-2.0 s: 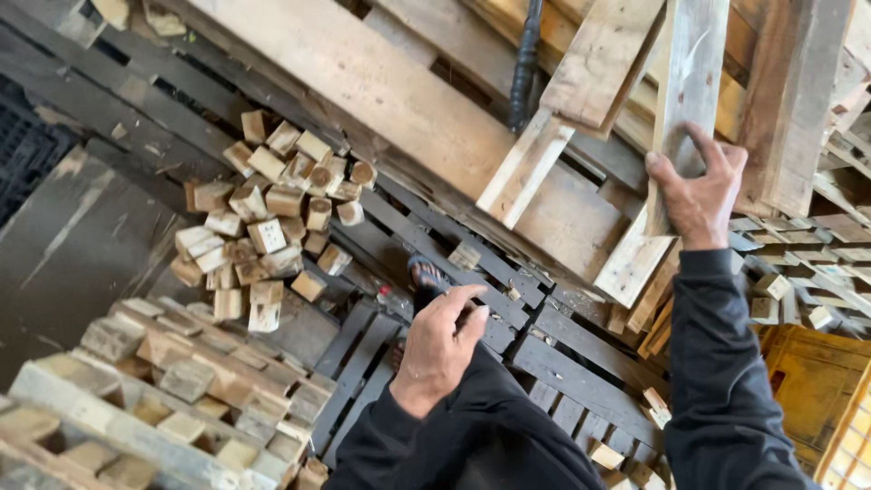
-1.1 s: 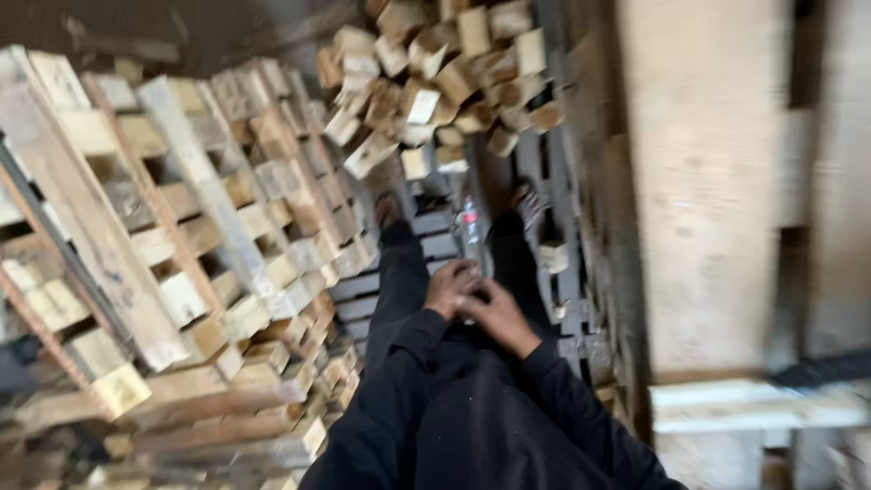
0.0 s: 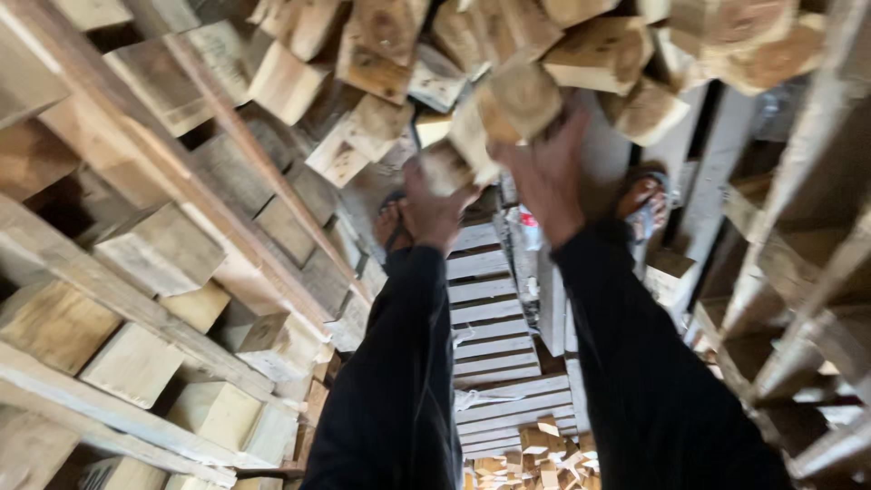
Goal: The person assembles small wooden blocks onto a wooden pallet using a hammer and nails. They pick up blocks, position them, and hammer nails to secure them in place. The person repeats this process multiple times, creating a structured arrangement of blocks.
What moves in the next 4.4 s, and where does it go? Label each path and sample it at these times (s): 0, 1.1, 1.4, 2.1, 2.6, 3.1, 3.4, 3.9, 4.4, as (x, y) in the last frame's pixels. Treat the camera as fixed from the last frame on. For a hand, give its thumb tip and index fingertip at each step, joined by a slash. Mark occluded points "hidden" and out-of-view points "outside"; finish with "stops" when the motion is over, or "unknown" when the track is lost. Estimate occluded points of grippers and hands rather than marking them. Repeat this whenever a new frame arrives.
pale wooden block: hidden (595, 202) outside hidden hidden hidden hidden hidden hidden
wooden block with nail holes: hidden hidden (763, 396) hidden hidden outside stops
yellowish wooden block: (509, 112) (629, 155) (655, 385) hidden hidden hidden hidden hidden outside
left hand: (480, 184)/(428, 149) (606, 251)/(634, 166) outside unknown
right hand: (496, 142)/(554, 94) (630, 211)/(638, 183) (692, 478)/(763, 416) unknown

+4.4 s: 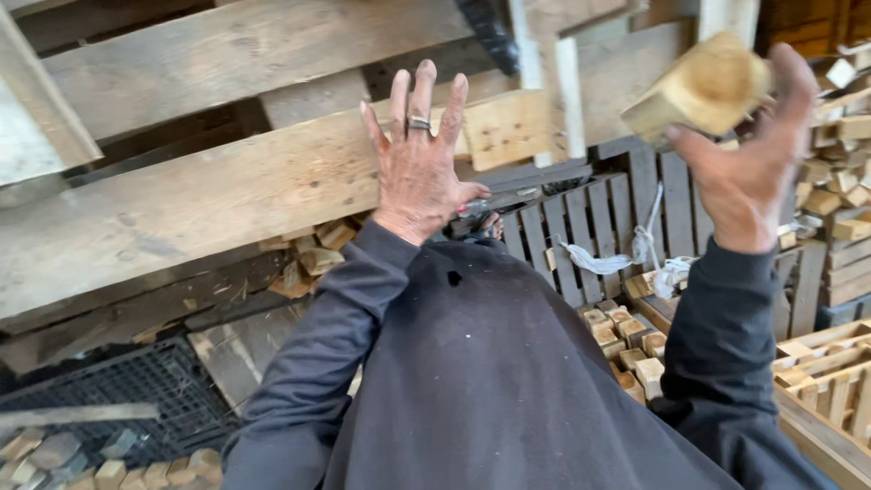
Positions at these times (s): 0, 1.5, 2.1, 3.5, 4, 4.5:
pale wooden block: (442, 136) (395, 145) (373, 152) (268, 222) (268, 222) (266, 203)
wooden block with nail holes: (508, 128) (508, 128) (508, 128) (557, 136) (514, 129) (504, 122)
yellowish wooden block: (697, 93) (656, 88) (683, 90) (702, 161) (643, 95) (677, 87)
left hand: (491, 199)/(459, 81) (494, 179)/(490, 71) (362, 191)/(355, 124) (542, 171)/(570, 102) (504, 166)/(514, 88) (313, 223)/(250, 158)
right hand: (667, 133)/(767, 55) (668, 125)/(692, 43) (516, 187)/(533, 132) (660, 187)/(750, 143) (677, 121)/(670, 72) (522, 173)/(524, 94)

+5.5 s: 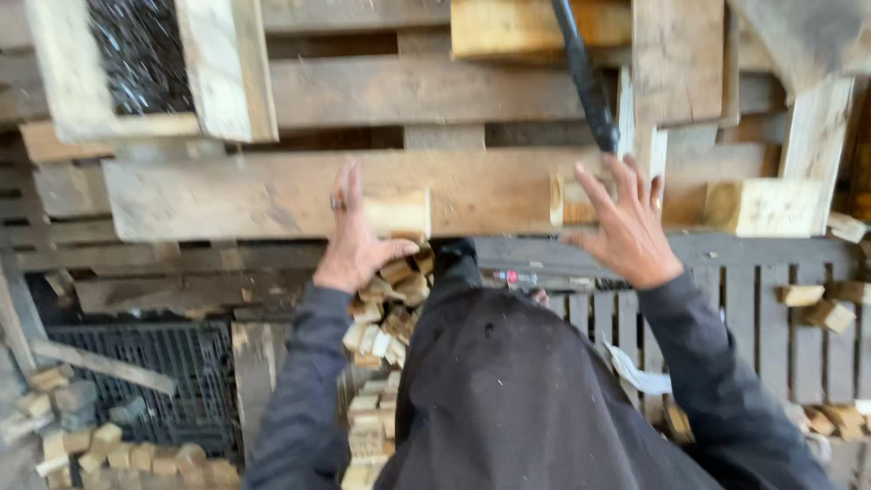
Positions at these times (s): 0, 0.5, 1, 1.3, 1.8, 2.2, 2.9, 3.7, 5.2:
yellowish wooden block: (762, 207) (762, 207) (762, 207) (762, 207) hidden hidden (726, 213) (708, 215) (711, 216)
long weathered grey plank: (796, 38) outside outside (504, 77) (600, 209) (605, 208) (578, 211) (619, 217) (637, 224)
left hand: (411, 242)/(356, 161) (553, 131)/(545, 76) outside (406, 70)/(419, 70) (456, 224)/(461, 230) (574, 267)/(548, 252) (694, 243)/(731, 171) (687, 256)/(742, 177) (672, 260)/(745, 169)
right hand: (575, 239)/(582, 172) (834, 48)/(855, 48) (570, 189)/(602, 171) (685, 266)/(706, 244) (796, 208)/(813, 183) (767, 253)/(805, 194) (688, 239)/(741, 190) (677, 244)/(730, 193) (680, 250)/(738, 189)

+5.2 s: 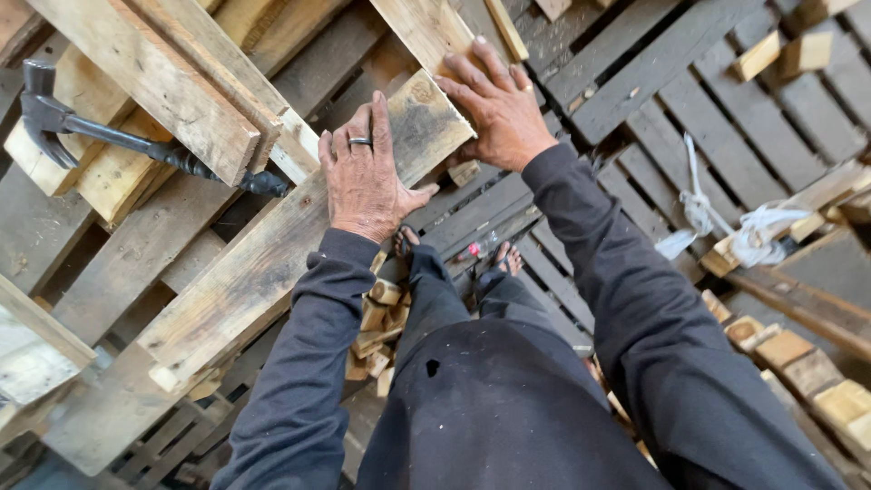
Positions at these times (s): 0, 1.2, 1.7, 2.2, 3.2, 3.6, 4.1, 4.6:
long weathered grey plank: (302, 231) (277, 240) stops
claw hammer with black grip: (143, 146) (143, 146) (143, 146) (143, 146) (143, 146) (143, 146) (122, 94) (98, 70)
handful of dark nails: hidden hidden hidden hidden outside outside outside (15, 279)
left hand: (436, 195)/(375, 92) outside outside outside outside outside outside outside/(7, 265)
right hand: (464, 166)/(444, 81) outside (33, 316)/(17, 315) (36, 329)/(43, 322) outside outside (185, 135)/(171, 97) (143, 81)/(152, 69)

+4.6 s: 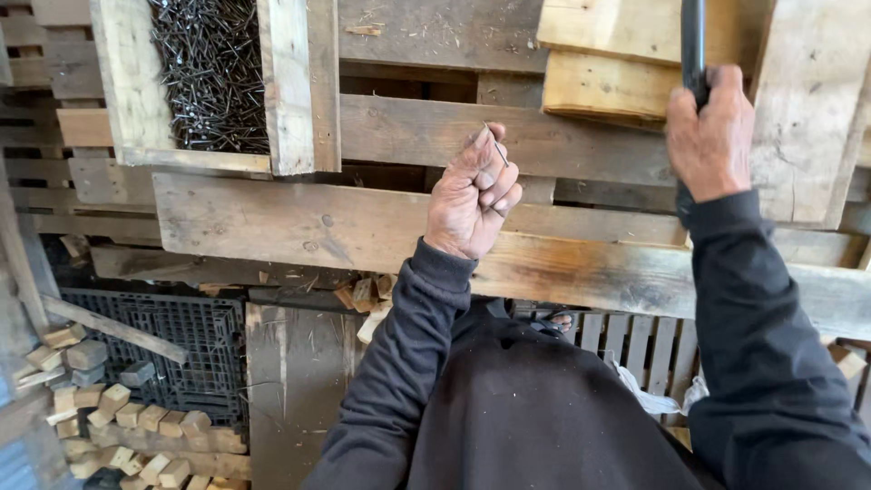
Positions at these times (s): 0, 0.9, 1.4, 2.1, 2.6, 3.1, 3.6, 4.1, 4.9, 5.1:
claw hammer with black grip: (694, 61) (822, 479) (793, 420) outside outside outside outside outside (836, 421) (826, 433)
handful of dark nails: (493, 152) (807, 310) (821, 320) (832, 299) (845, 275) (829, 272) (844, 262) (840, 259) (830, 271) (834, 293)
left hand: (482, 139)/(500, 136) (817, 332)/(802, 325) (833, 333)/(841, 325) (835, 305)/(856, 298) (852, 280)/(851, 273) (852, 276)/(841, 267) (862, 276)/(863, 253) outside/(855, 264) (864, 282)/(848, 280) (854, 311)/(854, 296)
right hand: (687, 90)/(699, 88) (698, 480)/(707, 471) (700, 435)/(703, 431) outside outside outside outside (774, 462)/(753, 456) (750, 442)/(726, 437) (738, 446)/(720, 442)

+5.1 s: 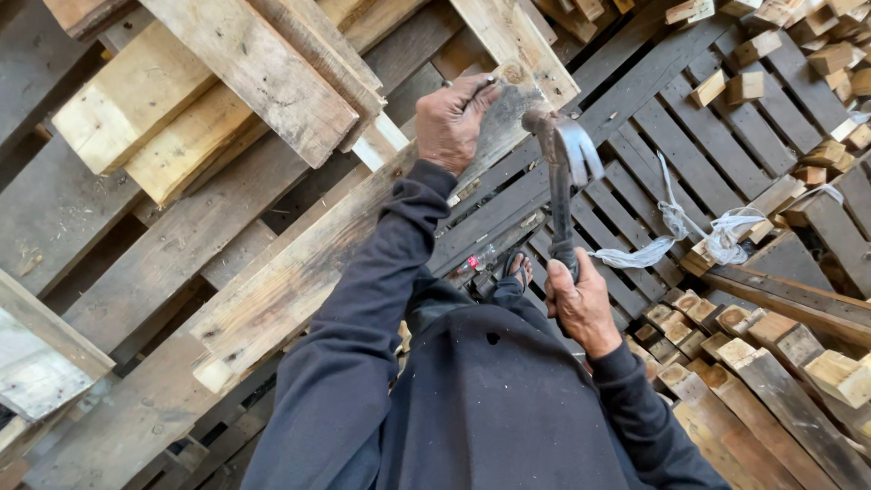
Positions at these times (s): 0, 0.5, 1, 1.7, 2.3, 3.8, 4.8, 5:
claw hammer with black grip: (561, 197) (566, 164) (569, 162) (835, 216) (794, 186) hidden hidden hidden
handful of dark nails: (476, 93) (488, 98) (427, 71) (419, 69) (420, 69) hidden hidden hidden
left hand: (498, 92)/(492, 80) (506, 95)/(504, 86) (426, 71)/(430, 58) (423, 62)/(426, 55) (423, 54)/(427, 52) (366, 248)/(304, 206) (375, 238)/(300, 191) (366, 236)/(305, 202)
right hand: (553, 259)/(554, 264) (565, 231)/(568, 241) (584, 222)/(588, 238) (790, 212)/(747, 218) (790, 222)/(723, 174) (394, 55)/(407, 60) (412, 228)/(398, 185) (391, 212)/(373, 182)

